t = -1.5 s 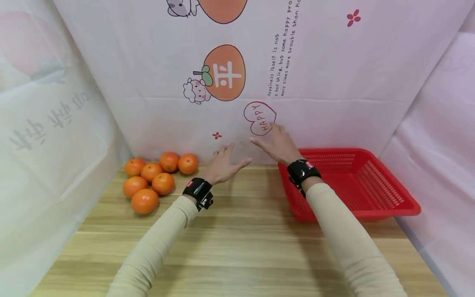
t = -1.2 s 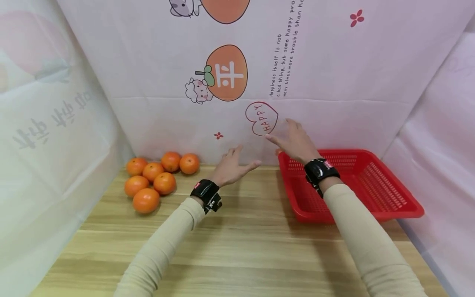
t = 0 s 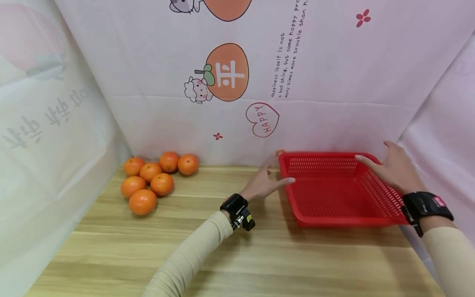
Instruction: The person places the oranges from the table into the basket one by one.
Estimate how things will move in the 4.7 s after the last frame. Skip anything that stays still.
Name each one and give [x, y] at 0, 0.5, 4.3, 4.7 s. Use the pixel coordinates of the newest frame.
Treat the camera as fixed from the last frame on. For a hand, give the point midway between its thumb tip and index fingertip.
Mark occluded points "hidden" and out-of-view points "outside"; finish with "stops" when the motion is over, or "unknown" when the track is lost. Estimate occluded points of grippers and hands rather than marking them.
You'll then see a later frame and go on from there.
red plastic basket: [347, 190] [347, 190] [304, 190] [294, 190]
left hand: [287, 170] [306, 181] [259, 187] [249, 187]
right hand: [377, 149] [401, 172] [354, 190] [342, 189]

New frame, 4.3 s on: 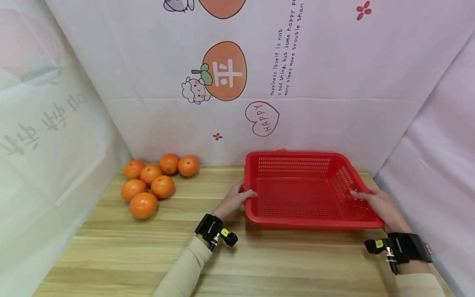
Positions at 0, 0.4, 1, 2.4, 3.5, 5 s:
red plastic basket: [307, 190] [296, 190] [276, 189] [257, 186] stops
left hand: [260, 187] [250, 188] [231, 188] [207, 176] [178, 165] [169, 190]
right hand: [358, 189] [346, 188] [325, 187] [308, 182] stops

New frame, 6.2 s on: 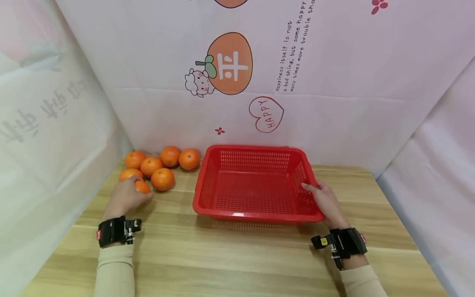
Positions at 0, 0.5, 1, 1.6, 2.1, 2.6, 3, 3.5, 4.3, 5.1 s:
large orange: [137, 191] [141, 183] [152, 176] [177, 171] [199, 166] [216, 167] [230, 169] [248, 166] [266, 167] [283, 174]
left hand: [152, 190] [156, 183] [169, 172] [193, 169] [214, 166] [231, 169] [245, 173] [263, 171] [279, 172] [297, 177]

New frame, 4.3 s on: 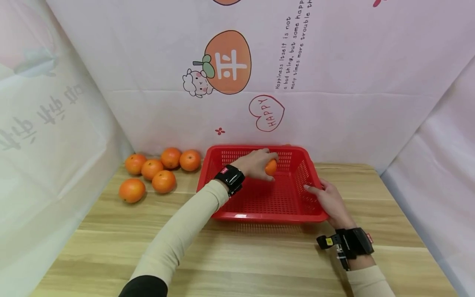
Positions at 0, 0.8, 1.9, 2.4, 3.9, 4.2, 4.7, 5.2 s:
large orange: [267, 167] [285, 173] stops
left hand: [281, 171] [299, 176] [300, 178] [299, 177] [260, 151] [225, 154] [179, 159] [154, 175]

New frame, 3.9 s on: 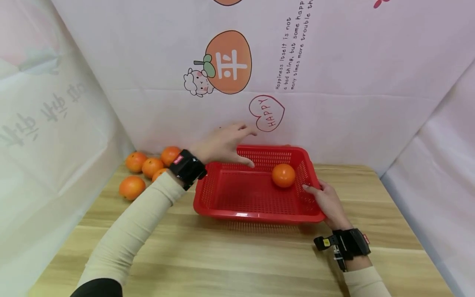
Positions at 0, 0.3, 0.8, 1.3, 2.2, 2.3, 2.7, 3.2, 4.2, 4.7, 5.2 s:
orange: [132, 188] [132, 188] [132, 188] [132, 188] [133, 185] [134, 186] [134, 185] [134, 185] [138, 171] [153, 163] [168, 157]
left hand: [260, 151] [225, 153] [179, 157] [154, 174] [151, 186] [152, 187] [151, 187] [149, 185] [153, 171] [167, 163] [182, 159]

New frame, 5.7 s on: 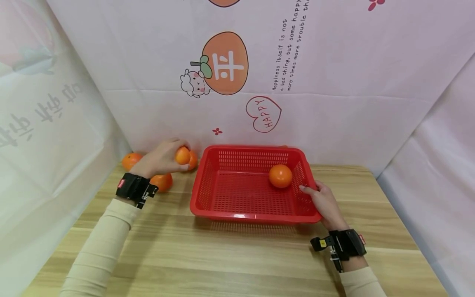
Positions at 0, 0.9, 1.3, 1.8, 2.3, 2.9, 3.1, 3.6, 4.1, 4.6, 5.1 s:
orange: [179, 156] [207, 159] [232, 164] [253, 173] [272, 183] [280, 192] [280, 194] [282, 196] stops
left hand: [194, 159] [223, 163] [247, 169] [266, 177] [285, 188] [293, 199] [292, 202] [295, 204] [299, 204] [296, 190] [277, 171]

